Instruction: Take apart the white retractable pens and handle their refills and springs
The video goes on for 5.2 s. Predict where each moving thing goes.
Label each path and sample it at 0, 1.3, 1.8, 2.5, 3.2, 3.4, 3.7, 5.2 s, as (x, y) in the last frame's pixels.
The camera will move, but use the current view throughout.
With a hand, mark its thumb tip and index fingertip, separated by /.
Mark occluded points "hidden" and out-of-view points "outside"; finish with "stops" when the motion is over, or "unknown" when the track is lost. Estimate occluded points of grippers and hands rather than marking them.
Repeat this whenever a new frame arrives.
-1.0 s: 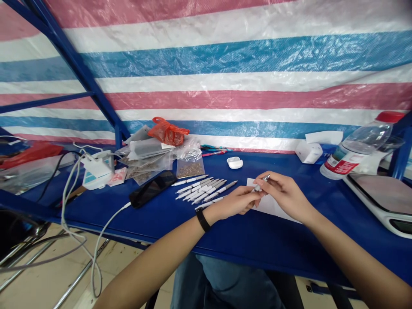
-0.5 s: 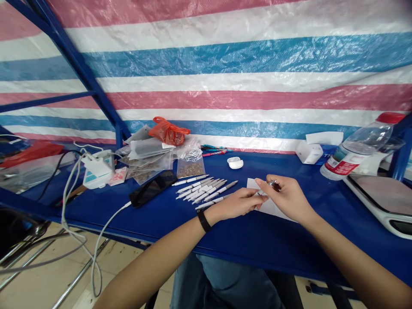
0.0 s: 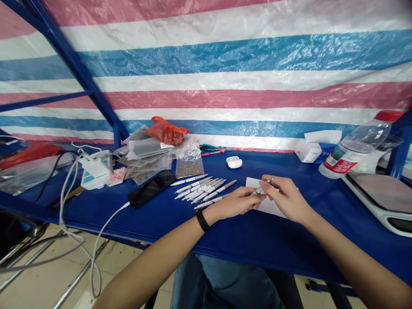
left hand: (267, 197)/(256, 207) (267, 197)/(253, 205) (266, 199)/(254, 205) (262, 200)/(253, 206) (267, 198)/(254, 207) (264, 199)/(255, 207) (262, 200)/(255, 208) (258, 199)/(255, 207)

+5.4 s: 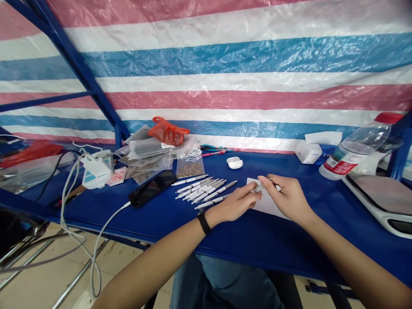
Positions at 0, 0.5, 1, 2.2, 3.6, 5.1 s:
grey pen grip with metal tip: (261, 187) (262, 187) (269, 182) (268, 178) (269, 181) (266, 178)
left hand: (261, 196)/(258, 200) (267, 194)/(253, 204) (265, 187)/(254, 203) (263, 182)/(257, 199) (262, 186)/(261, 201) (258, 184)/(257, 204)
right hand: (260, 178)/(275, 197) (259, 179)/(275, 195) (262, 173)/(279, 194) (261, 177)/(269, 187) (257, 181)/(260, 173) (260, 179)/(261, 171)

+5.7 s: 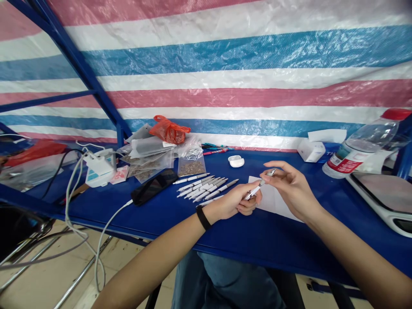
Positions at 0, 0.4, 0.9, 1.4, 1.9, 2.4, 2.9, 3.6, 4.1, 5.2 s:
grey pen grip with metal tip: (268, 177) (267, 176) (267, 177) (267, 177) (268, 176) (271, 172) (288, 163) (292, 176) (303, 169) (278, 183)
left hand: (259, 181)/(258, 203) (259, 181)/(257, 202) (260, 181)/(257, 203) (260, 181)/(257, 203) (260, 181)/(257, 203) (263, 180)/(252, 203) (267, 183)/(248, 204) (265, 180)/(247, 202) (264, 180)/(247, 202) (259, 176)/(245, 198)
right hand: (262, 177)/(264, 168) (263, 176)/(265, 168) (263, 174)/(266, 168) (263, 174)/(265, 169) (262, 175)/(264, 168) (269, 171)/(271, 162) (288, 161)/(295, 155) (281, 164)/(285, 165) (283, 156)/(289, 169) (262, 180)/(269, 186)

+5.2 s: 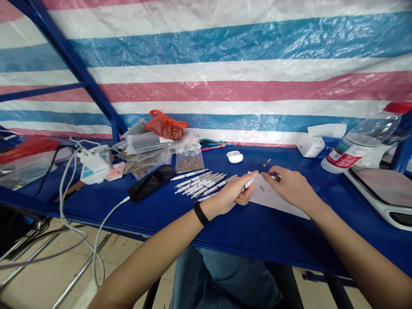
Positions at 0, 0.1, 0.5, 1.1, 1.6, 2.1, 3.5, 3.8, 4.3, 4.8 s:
white pen barrel: (248, 184) (248, 183) (248, 184) (249, 182) (249, 185) (250, 187) (249, 187) (249, 188) (245, 196) (253, 194)
grey pen grip with metal tip: (277, 178) (274, 182) hidden hidden hidden (270, 182) (272, 190) (265, 202) (257, 205) (257, 205)
black ink refill: (265, 166) (263, 165) (264, 167) (262, 169) (269, 177) (254, 210) stops
left hand: (258, 171)/(243, 194) (258, 171)/(243, 194) (261, 171)/(244, 195) (260, 169)/(248, 192) (260, 174)/(255, 187) (266, 177)/(255, 189) (262, 175)/(254, 188) (262, 174)/(255, 188) (264, 175)/(254, 186) (259, 170)/(249, 180)
right hand: (260, 175)/(267, 181) (255, 182)/(263, 182) (251, 193)/(255, 180) (269, 159)/(261, 169) (276, 162)/(274, 167) (255, 183)/(259, 194) (265, 180)/(256, 169) (255, 189)/(246, 180) (255, 179)/(261, 188) (244, 194)/(249, 194)

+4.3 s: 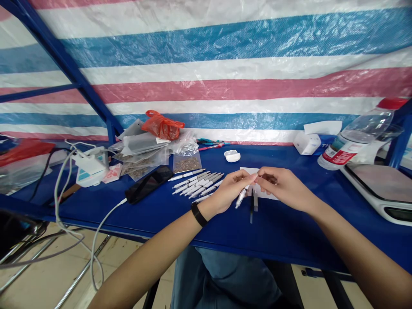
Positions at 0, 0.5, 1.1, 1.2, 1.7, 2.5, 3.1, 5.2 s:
white pen barrel: (242, 196) (250, 194) (251, 195) (255, 191) (274, 209) (260, 211) stops
white pen barrel: (202, 198) (202, 198) (202, 198) (202, 198) (202, 198) (202, 198) (202, 198) (218, 193)
grey pen grip with metal tip: hidden hidden hidden hidden hidden (216, 194) (216, 194) (227, 188)
left hand: (261, 174)/(251, 185) (255, 169)/(246, 179) (257, 169)/(245, 177) (254, 167)/(244, 173) (251, 174)/(249, 177) (254, 184)/(260, 182) (256, 186)/(259, 186) (224, 194)/(220, 192)
right hand: (252, 178)/(258, 187) (241, 193)/(246, 193) (250, 192)/(250, 196) (253, 191)/(255, 193) (267, 197)/(273, 207) (261, 195)/(266, 210) (262, 196)/(267, 210) unknown

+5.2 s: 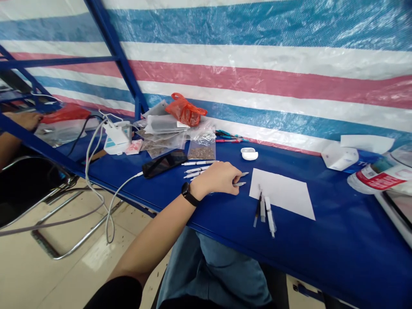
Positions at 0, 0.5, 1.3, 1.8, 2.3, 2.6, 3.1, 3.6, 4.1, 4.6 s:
white pen barrel: (230, 187) (224, 190) (257, 169) (258, 173) (256, 170) (257, 171) (257, 171) (256, 173) (254, 173) (250, 172)
grey pen grip with metal tip: (239, 185) (248, 173) (273, 168) (279, 168) (276, 166) (277, 168) (277, 169) (277, 168) (274, 172) (283, 164)
left hand: (235, 189)/(231, 187) (245, 178)/(242, 178) (263, 172)/(267, 169) (267, 174)/(259, 182) (262, 174)/(258, 175) (260, 175)/(261, 175) (260, 176)/(261, 176) (260, 176)/(259, 178) (260, 176)/(251, 182) (259, 172)/(241, 180)

